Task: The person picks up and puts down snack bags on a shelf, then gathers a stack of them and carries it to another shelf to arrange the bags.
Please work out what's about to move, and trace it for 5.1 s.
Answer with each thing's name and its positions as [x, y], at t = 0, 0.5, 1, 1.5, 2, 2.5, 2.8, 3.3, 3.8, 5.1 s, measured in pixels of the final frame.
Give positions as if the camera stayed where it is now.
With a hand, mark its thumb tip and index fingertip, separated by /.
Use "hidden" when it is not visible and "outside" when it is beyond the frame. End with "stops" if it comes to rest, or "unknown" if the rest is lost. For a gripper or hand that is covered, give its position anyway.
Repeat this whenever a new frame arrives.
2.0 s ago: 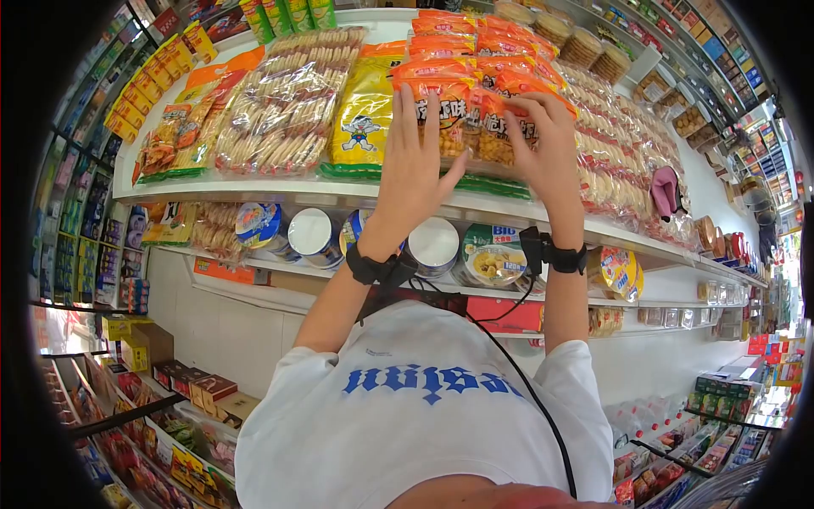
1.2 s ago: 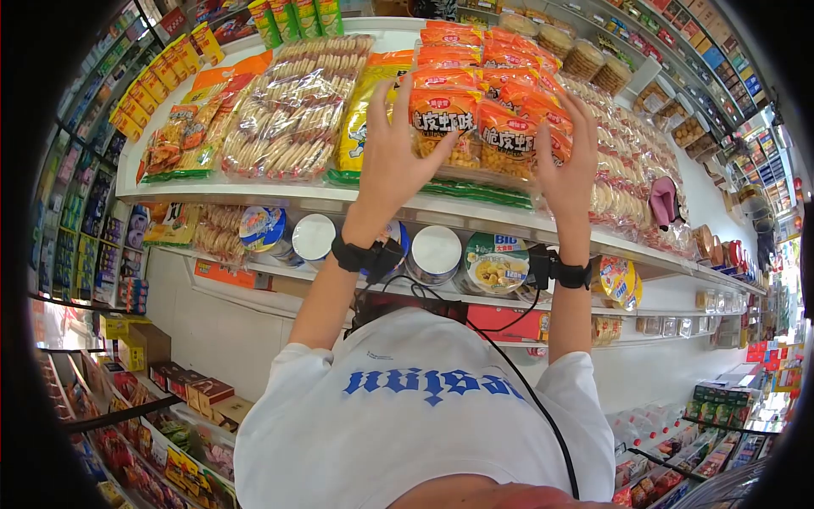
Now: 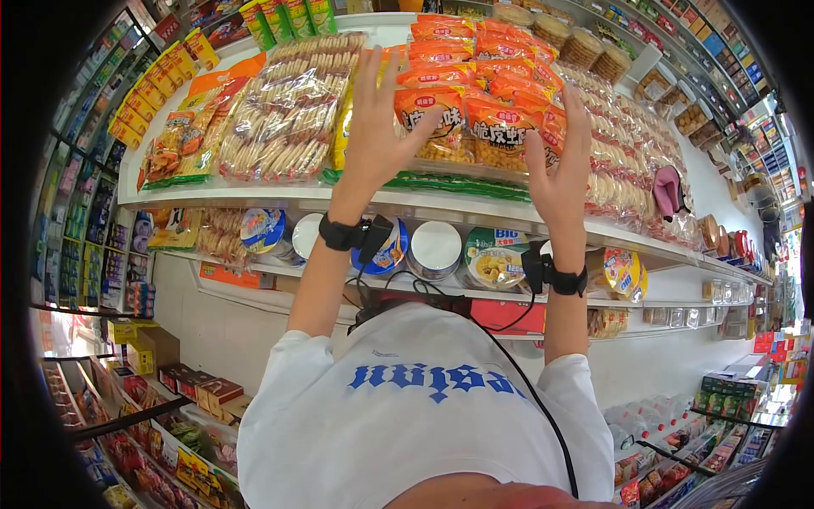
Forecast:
orange shrimp snack bag: [197, 130] [197, 130] [197, 130] [188, 119] [181, 99] [240, 155] [448, 269] [409, 226] [400, 204] [419, 193]
orange shrimp snack bag: hidden hidden hidden hidden [221, 134] [231, 128] [231, 128] [231, 128] [231, 128] [352, 162]
left hand: [439, 111]/[401, 54] [203, 137]/[197, 137] [205, 133]/[177, 120] [199, 125]/[194, 133] [201, 113]/[209, 135] [269, 182]/[265, 144] [373, 252]/[387, 216] [366, 202]/[369, 169] [378, 203]/[372, 193] [310, 190]/[310, 171]
right hand: [531, 130]/[566, 88] [595, 173]/[606, 159] [582, 173]/[593, 162] [581, 174]/[591, 164] [581, 174]/[591, 166] [594, 206]/[532, 188] [462, 223]/[424, 229] [441, 236]/[438, 190] [426, 235]/[439, 189] [439, 215]/[444, 197]

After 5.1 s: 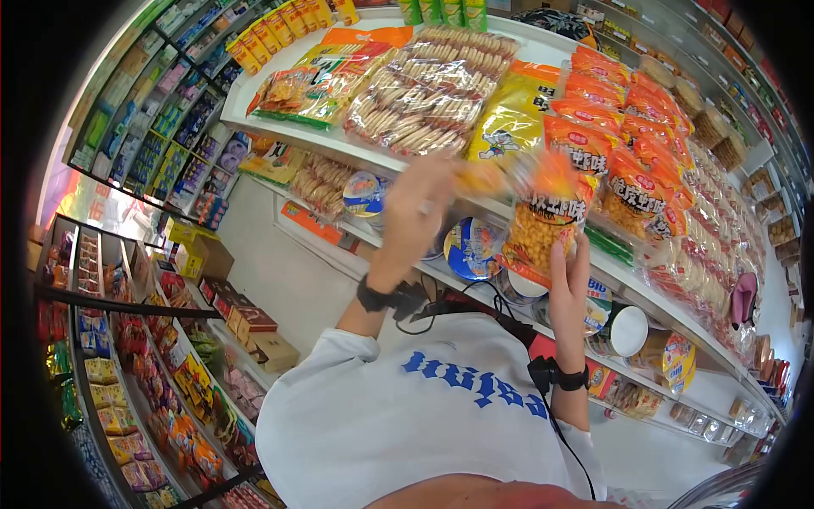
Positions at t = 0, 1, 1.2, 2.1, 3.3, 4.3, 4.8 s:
orange shrimp snack bag: [509, 176] [517, 245] [507, 245] [522, 247] [521, 237] [530, 207] [522, 199]
orange shrimp snack bag: [287, 92] [287, 92] [287, 92] [282, 88] [337, 88] [445, 187] [420, 206]
left hand: [451, 184]/[458, 165] [501, 242]/[488, 183] [496, 220]/[497, 184] [301, 91]/[279, 83] [356, 115]/[335, 89] [453, 250]/[475, 207] [452, 253]/[421, 179]
right hand: [557, 251]/[564, 234] [527, 271]/[540, 236] [504, 283]/[530, 233] [531, 280]/[558, 240] [527, 272]/[555, 234] [504, 243]/[523, 210] [493, 255]/[516, 216]

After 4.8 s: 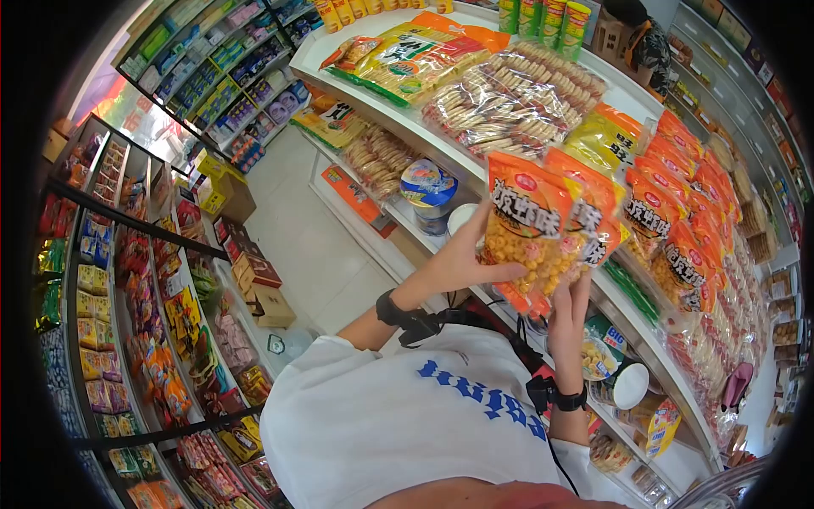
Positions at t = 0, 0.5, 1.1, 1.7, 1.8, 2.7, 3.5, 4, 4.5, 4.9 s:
orange shrimp snack bag: [524, 223] [512, 249] [504, 240] [516, 255] [517, 255] [548, 286] [540, 272] [593, 319] [641, 347] [670, 350]
orange shrimp snack bag: [575, 214] [546, 203] [544, 192] [535, 206] [534, 205] [558, 274] [554, 258] [591, 276] [627, 303] [652, 301]
orange shrimp snack bag: [351, 53] [351, 53] [351, 53] [351, 53] [351, 53] [351, 53] [435, 28] [563, 136] [572, 143] [572, 143]
orange shrimp snack bag: hidden hidden hidden hidden hidden hidden hidden [581, 167] [603, 178] [603, 178]
left hand: [522, 273]/[509, 191] [490, 302]/[498, 197] [510, 239]/[506, 187] [523, 262]/[516, 189] [520, 267]/[516, 187] [367, 59]/[330, 40] [403, 49]/[398, 25] [552, 181]/[556, 134] [589, 317]/[622, 251] [617, 318]/[630, 245]
right hand: [552, 284]/[578, 253] [515, 279]/[544, 248] [527, 271]/[567, 238] [507, 290]/[546, 240] [511, 289]/[551, 243] [540, 325]/[566, 305] [540, 312]/[568, 288] [562, 339]/[586, 311] [585, 357]/[621, 325] [608, 355]/[639, 331]

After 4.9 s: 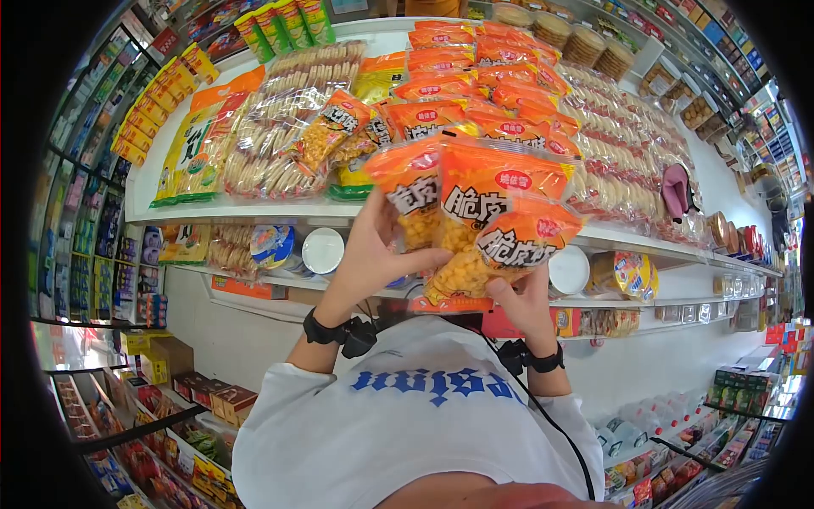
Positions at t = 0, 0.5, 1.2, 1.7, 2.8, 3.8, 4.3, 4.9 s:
orange shrimp snack bag: [410, 191] [433, 17] [520, 57] [519, 59] [513, 58] [538, 64] stops
orange shrimp snack bag: hidden hidden hidden hidden hidden hidden [506, 185] [451, 13]
orange shrimp snack bag: [502, 255] [564, 242] [575, 263] [565, 253] [555, 240] [564, 253] [573, 253] [574, 258]
orange shrimp snack bag: [490, 204] [554, 193] [569, 214] [555, 210] [533, 203] [543, 206] [549, 192] [548, 201]
left hand: [445, 254]/[415, 179] [420, 15]/outside [508, 57]/[489, 32] [501, 72]/[492, 52] [494, 58]/[479, 30] [516, 268]/[519, 182] [530, 234]/[516, 167] outside
right hand: [480, 284]/[500, 238] [544, 265]/[565, 228] [556, 283]/[577, 250] [548, 277]/[568, 244] [545, 265]/[560, 231] [553, 271]/[558, 238] [556, 269]/[575, 239] [558, 276]/[575, 248]

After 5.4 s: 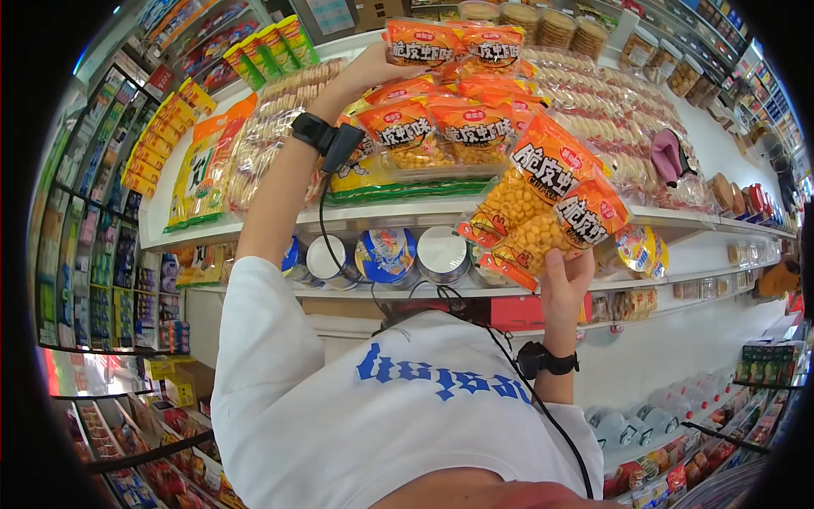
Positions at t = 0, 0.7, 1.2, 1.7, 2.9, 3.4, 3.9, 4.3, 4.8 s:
orange shrimp snack bag: [421, 48] [396, 36] [421, 50] [423, 57] [413, 38] [427, 45] [438, 57] [421, 58] [423, 57]
orange shrimp snack bag: [562, 232] [559, 230] [546, 222] [547, 226] [558, 229] [560, 232] [551, 227] [546, 218] [617, 114]
orange shrimp snack bag: [532, 178] [528, 183] [512, 178] [512, 183] [527, 137] stops
left hand: [423, 70]/[420, 58] [406, 55]/[398, 39] [428, 69]/[419, 62] [414, 46]/[394, 32] [407, 57]/[402, 29] [417, 73]/[409, 49] [412, 62]/[408, 60] [395, 56]/[386, 48] [508, 121]/[478, 93]
right hand: [547, 252]/[566, 219] [544, 253]/[564, 222] [534, 248]/[552, 215] [534, 250]/[555, 217] [547, 250]/[563, 224] [545, 253]/[565, 227] [540, 252]/[557, 224] [538, 241]/[553, 213] [617, 139]/[642, 126]

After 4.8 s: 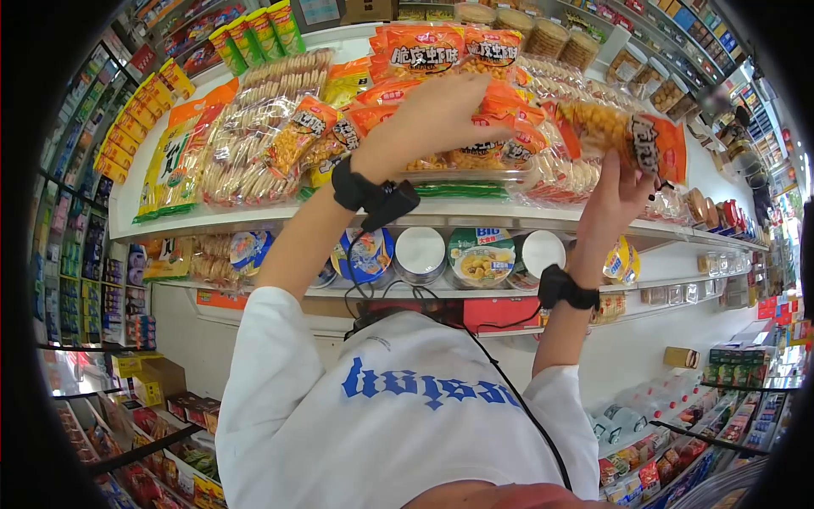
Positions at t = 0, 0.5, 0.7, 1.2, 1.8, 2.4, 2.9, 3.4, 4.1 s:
orange shrimp snack bag: [626, 137] [544, 54] [503, 66] [496, 66] [477, 52] stops
orange shrimp snack bag: [299, 134] [299, 134] [299, 134] [299, 134] [301, 135] [519, 167] [537, 75] [527, 95] [521, 89]
left hand: [507, 129]/[478, 97] [498, 144]/[495, 115] [497, 141]/[493, 111] [498, 142]/[493, 94] [301, 158]/[287, 132] [421, 197]/[408, 137] [492, 146]/[482, 109] [484, 157]/[504, 131] [481, 139]/[498, 110]
right hand: [610, 155]/[635, 145] [546, 82]/[563, 56] [513, 91]/[518, 84] [517, 86]/[526, 79] [574, 207]/[565, 194] [501, 190]/[526, 162] [538, 93]/[554, 59] [530, 110]/[529, 77] [524, 100]/[532, 81]

